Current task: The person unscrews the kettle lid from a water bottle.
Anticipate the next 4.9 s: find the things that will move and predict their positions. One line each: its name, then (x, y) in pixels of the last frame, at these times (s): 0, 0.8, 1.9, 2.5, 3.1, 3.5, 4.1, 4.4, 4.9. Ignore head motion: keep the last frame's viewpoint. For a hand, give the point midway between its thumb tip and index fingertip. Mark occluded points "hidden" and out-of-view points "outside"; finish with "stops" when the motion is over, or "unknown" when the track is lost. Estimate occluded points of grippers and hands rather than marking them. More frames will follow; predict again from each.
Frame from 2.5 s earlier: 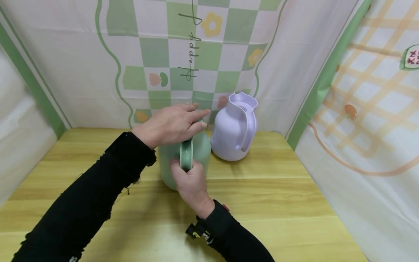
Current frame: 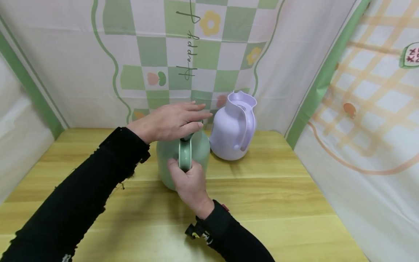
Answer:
left hand: (216, 121) (216, 117) (213, 117) (213, 112) (212, 119) (213, 118) (213, 116) (211, 116) (205, 119)

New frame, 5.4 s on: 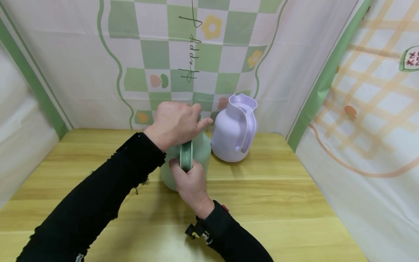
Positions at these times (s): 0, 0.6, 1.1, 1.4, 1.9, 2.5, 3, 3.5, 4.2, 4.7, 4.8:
left hand: (207, 121) (213, 114) (212, 121) (213, 121) (213, 118) stops

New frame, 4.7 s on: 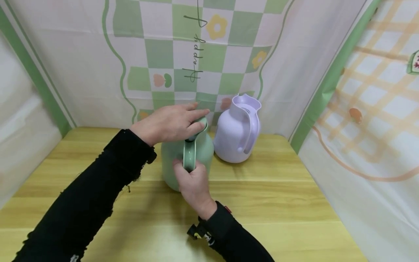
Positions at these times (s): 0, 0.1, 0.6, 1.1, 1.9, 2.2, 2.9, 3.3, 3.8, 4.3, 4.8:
left hand: (216, 117) (215, 117) (215, 117) (209, 123) (209, 125) (211, 117) (215, 118) (217, 118) (217, 118) (216, 117) (216, 114)

